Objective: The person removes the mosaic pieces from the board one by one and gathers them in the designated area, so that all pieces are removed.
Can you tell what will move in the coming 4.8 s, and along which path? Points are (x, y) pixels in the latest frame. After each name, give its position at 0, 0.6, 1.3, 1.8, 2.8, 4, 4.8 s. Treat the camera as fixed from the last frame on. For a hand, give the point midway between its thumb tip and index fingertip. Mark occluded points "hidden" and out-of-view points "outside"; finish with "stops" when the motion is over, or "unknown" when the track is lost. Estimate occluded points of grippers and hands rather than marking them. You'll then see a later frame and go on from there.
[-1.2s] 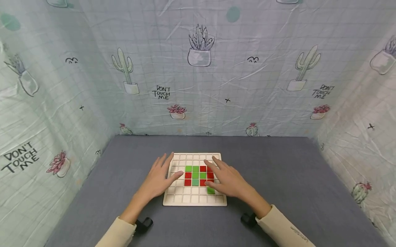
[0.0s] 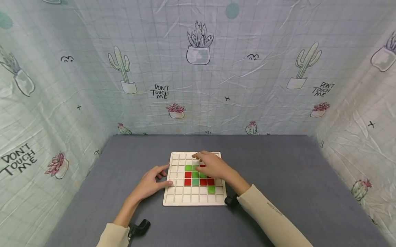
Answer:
green square tile: (189, 168) (189, 168) (188, 168) (188, 169) (188, 168) (196, 160) (222, 157)
right hand: (192, 163) (186, 166) (186, 168) (186, 168) (186, 169) (196, 159) (222, 155)

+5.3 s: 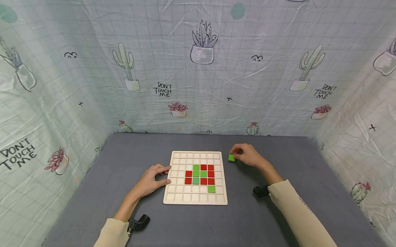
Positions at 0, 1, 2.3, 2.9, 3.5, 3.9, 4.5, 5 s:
right hand: (231, 156) (233, 156) (234, 157) (233, 157) (233, 157) (231, 156) (205, 160) (189, 168)

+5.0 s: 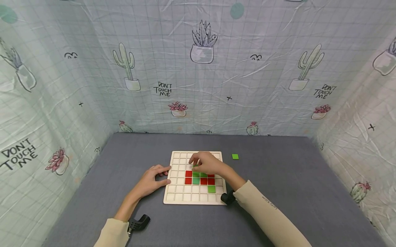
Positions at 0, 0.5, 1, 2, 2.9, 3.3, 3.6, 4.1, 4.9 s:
red square tile: (189, 174) (189, 174) (188, 174) (188, 173) (200, 166) (216, 162) (223, 161) (237, 159) (248, 156)
right hand: (189, 168) (187, 173) (186, 175) (187, 171) (198, 164) (214, 160) (222, 158) (235, 156) (247, 154)

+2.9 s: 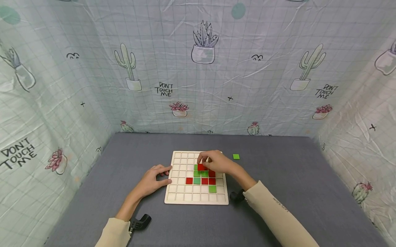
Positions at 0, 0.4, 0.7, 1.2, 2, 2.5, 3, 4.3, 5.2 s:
red square tile: (201, 167) (217, 163) (224, 161) (238, 159) (249, 156) (249, 156) (249, 156) hidden (248, 157)
right hand: (199, 164) (215, 160) (223, 159) (236, 156) (248, 154) (248, 156) (248, 156) (235, 156) (202, 162)

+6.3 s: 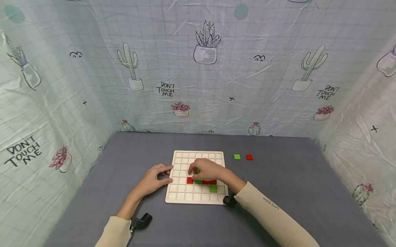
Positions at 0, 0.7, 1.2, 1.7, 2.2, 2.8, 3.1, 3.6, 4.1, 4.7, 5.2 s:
red square tile: (190, 180) (190, 180) (190, 180) (190, 180) (189, 181) (189, 181) (189, 181) (193, 176) (209, 171) (225, 170) (234, 166)
right hand: (189, 177) (188, 180) (188, 181) (189, 180) (188, 182) (188, 180) (187, 180) (190, 175) (205, 169) (222, 168) (232, 164)

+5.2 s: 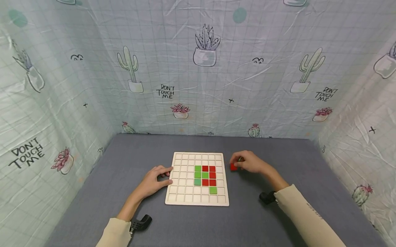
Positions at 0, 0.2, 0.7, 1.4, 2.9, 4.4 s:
red square tile: (233, 167) (237, 167) (247, 163) (259, 161) stops
right hand: (232, 165) (236, 164) (246, 160) (258, 158) (257, 159) (212, 163)

